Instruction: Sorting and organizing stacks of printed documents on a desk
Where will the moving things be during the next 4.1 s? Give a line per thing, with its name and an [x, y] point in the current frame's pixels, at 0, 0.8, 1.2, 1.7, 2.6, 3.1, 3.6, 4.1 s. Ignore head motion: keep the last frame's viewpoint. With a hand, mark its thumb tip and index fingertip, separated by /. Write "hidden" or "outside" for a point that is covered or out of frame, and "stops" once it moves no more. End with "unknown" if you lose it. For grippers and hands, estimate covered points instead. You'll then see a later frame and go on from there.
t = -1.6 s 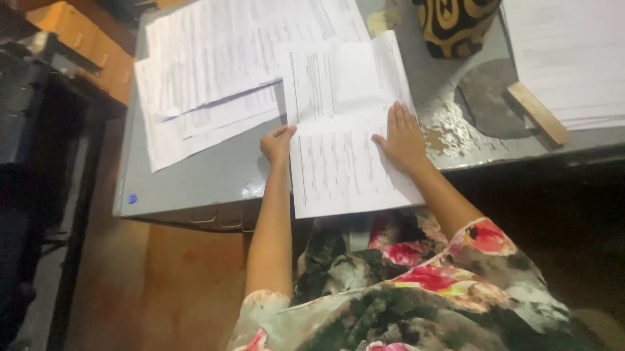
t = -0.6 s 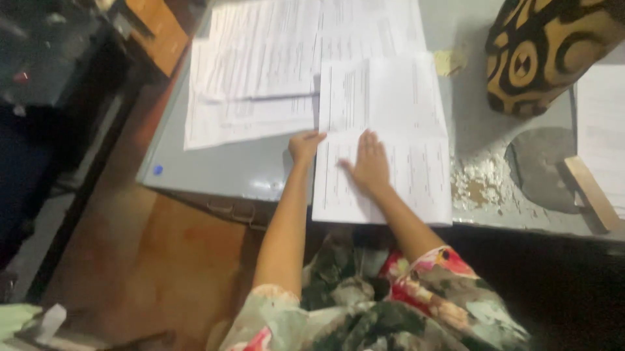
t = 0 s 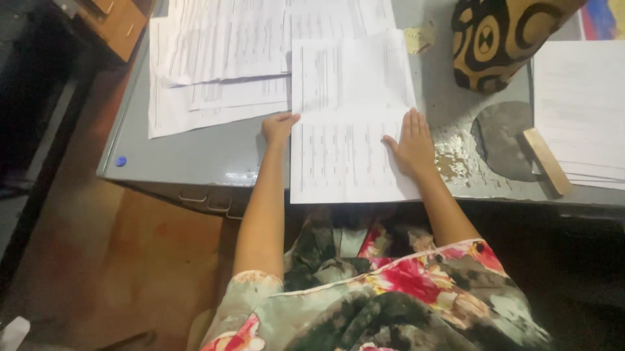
printed paper sheet: [353, 119] [356, 117] [355, 117] [351, 115] [345, 139] [347, 141] [350, 133] [357, 132]
wooden block: [547, 161] [547, 161] [547, 161] [547, 161] [547, 161] [547, 161] [545, 152] [426, 146]
left hand: [299, 115]/[289, 113] [305, 111]/[298, 103] [395, 134]/[397, 118] [395, 139]/[393, 116] [385, 168]/[389, 144] [387, 168]/[390, 146] [394, 159]/[394, 134] [407, 155]/[406, 132]
right hand: [381, 137]/[406, 114] [384, 138]/[407, 116] [391, 138]/[407, 116] [394, 196]/[412, 170] [394, 149]/[403, 132] [405, 96]/[419, 83] [514, 156]/[537, 145] [428, 165]/[428, 141]

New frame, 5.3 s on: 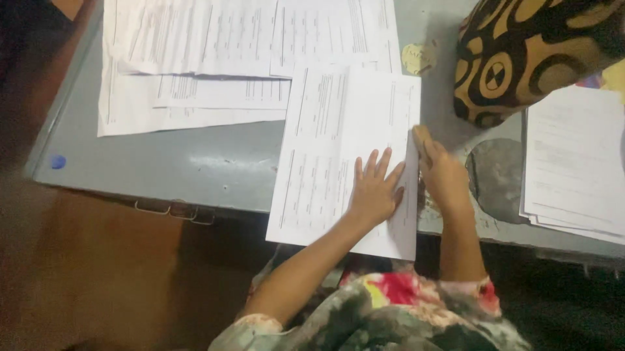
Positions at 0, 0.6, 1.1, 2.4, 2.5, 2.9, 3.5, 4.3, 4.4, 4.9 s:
printed paper sheet: [348, 158] [348, 155] [346, 152] [346, 140] [344, 144] [345, 139] [345, 143] [353, 180] stops
wooden block: [425, 146] [427, 85] [431, 182] [444, 231] [432, 227] [428, 230] [504, 225] [511, 209] stops
left hand: [402, 191]/[404, 165] [401, 191]/[403, 166] [402, 179]/[401, 156] [410, 172]/[400, 144] [412, 173]/[400, 144] [412, 171]/[400, 143] [407, 180]/[399, 150] [349, 198]/[352, 175] [345, 196]/[341, 170] [350, 206]/[346, 176]
right hand: [423, 162]/[424, 145] [422, 102]/[424, 86] [429, 196]/[420, 184] [445, 252]/[438, 232] [432, 242]/[424, 220] [427, 251]/[425, 229] [491, 247]/[495, 229] [364, 236]/[375, 211] [362, 239]/[371, 216] [426, 226]/[415, 235]

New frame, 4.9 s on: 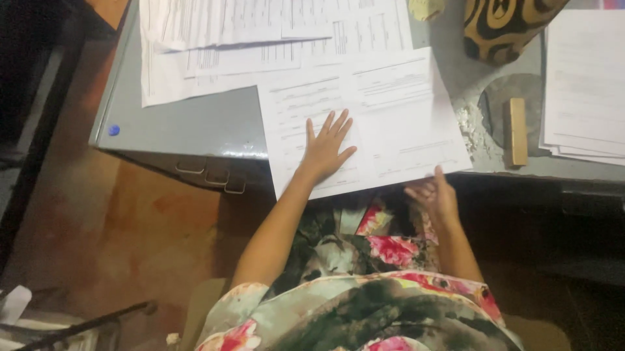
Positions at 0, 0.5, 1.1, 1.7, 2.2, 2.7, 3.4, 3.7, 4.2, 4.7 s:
printed paper sheet: [359, 122] [376, 115] [362, 125] [359, 120] [353, 126] [353, 128] [342, 134] [354, 119] [367, 96] [364, 98]
left hand: [356, 148]/[351, 121] [368, 142]/[364, 115] [400, 150]/[398, 123] [388, 143]/[386, 122] [358, 141]/[356, 131] [294, 169]/[296, 169] [289, 175]/[293, 161] [320, 146]/[302, 136] [308, 115]/[286, 109] [400, 154]/[397, 130]
right hand: [433, 167]/[425, 178] [431, 142]/[451, 136] [429, 175]/[402, 131] [396, 123]/[388, 104] [390, 125]/[382, 106] [389, 129]/[381, 110] [367, 152]/[378, 131] [384, 149]/[390, 131] [397, 149]/[394, 127] [393, 153]/[391, 131]

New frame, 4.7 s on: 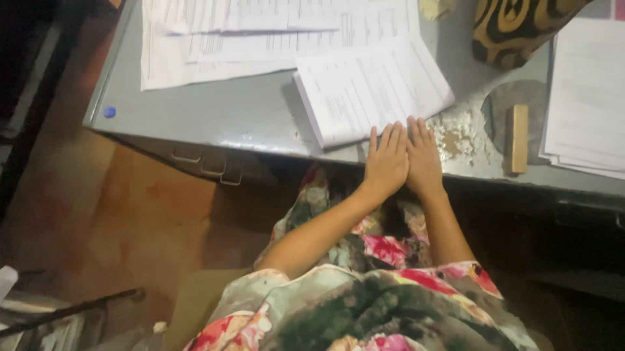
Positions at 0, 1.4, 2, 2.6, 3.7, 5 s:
printed paper sheet: [373, 93] [390, 103] [400, 99] [389, 105] [361, 74] [358, 91]
wooden block: [519, 138] [519, 138] [427, 142] [471, 87] [475, 151] [408, 128]
left hand: [406, 152]/[405, 127] [342, 174]/[350, 166] [387, 173]/[398, 152] [381, 168]/[401, 154] [392, 133]/[395, 114] [393, 107]/[397, 85]
right hand: [399, 151]/[398, 128] [418, 161]/[415, 152] [438, 152]/[423, 147] [467, 98]/[462, 93] [471, 167]/[479, 146] [421, 138]/[404, 125]

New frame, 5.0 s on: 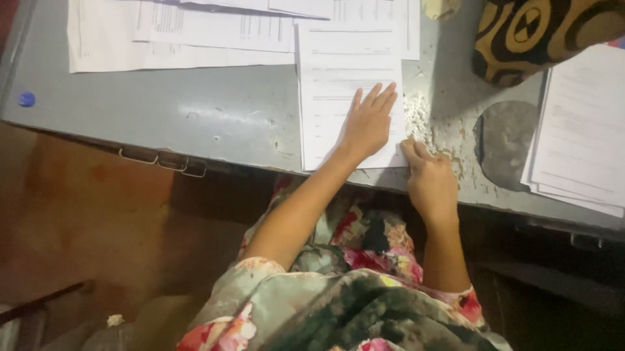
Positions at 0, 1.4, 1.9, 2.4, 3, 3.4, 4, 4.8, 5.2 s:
printed paper sheet: [352, 95] [348, 101] [348, 102] [344, 128] [342, 124] [345, 125] [340, 133] [349, 130] [350, 120]
wooden block: [410, 152] [406, 106] [407, 210] [401, 149] [400, 68] [401, 78] [403, 67] [467, 149] [473, 163]
left hand: [389, 118]/[396, 93] [383, 122]/[395, 95] [387, 126]/[390, 98] [384, 153]/[388, 125] [381, 152]/[381, 119] [383, 155]/[383, 122] [379, 159]/[380, 127] [371, 155]/[374, 162] [370, 206]/[353, 189]
right hand: [422, 163]/[404, 144] [413, 124]/[398, 100] [411, 229]/[396, 205] [399, 162]/[394, 141] [404, 81]/[394, 67] [407, 93]/[395, 75] [406, 80]/[400, 66] [465, 169]/[464, 148] [441, 184]/[438, 176]

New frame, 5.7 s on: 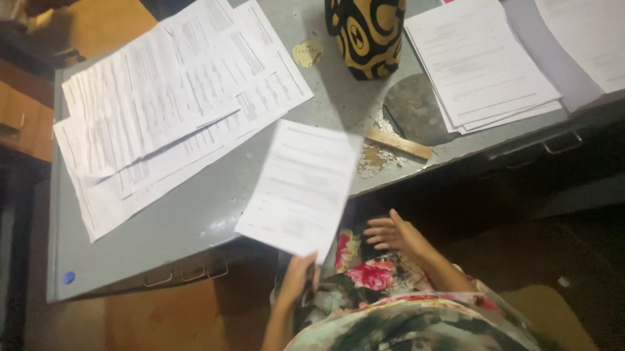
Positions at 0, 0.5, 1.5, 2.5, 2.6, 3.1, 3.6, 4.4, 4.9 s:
printed paper sheet: [301, 189] [316, 279] [492, 59] [486, 59] [486, 50] hidden hidden hidden hidden
stack of folded printed sheets: [478, 63] [478, 63] [478, 63] [497, 69] [503, 64] [524, 99] [295, 204] [278, 190] [279, 186]
left hand: [318, 253]/[317, 277] [301, 350]/outside [302, 209]/[311, 219] [262, 225]/[273, 234] [270, 227]/[282, 237] [263, 197]/[295, 192] [217, 224]/[249, 206] [240, 221]/[229, 220] [241, 221]/[231, 219]
right hand: [394, 210]/[370, 225] [379, 249]/[368, 244] [473, 122]/[493, 108] [479, 99]/[478, 98] [497, 99]/[495, 92] [479, 151]/[471, 157] [335, 235]/[321, 221] [558, 78]/[589, 72] [582, 74]/[595, 70]

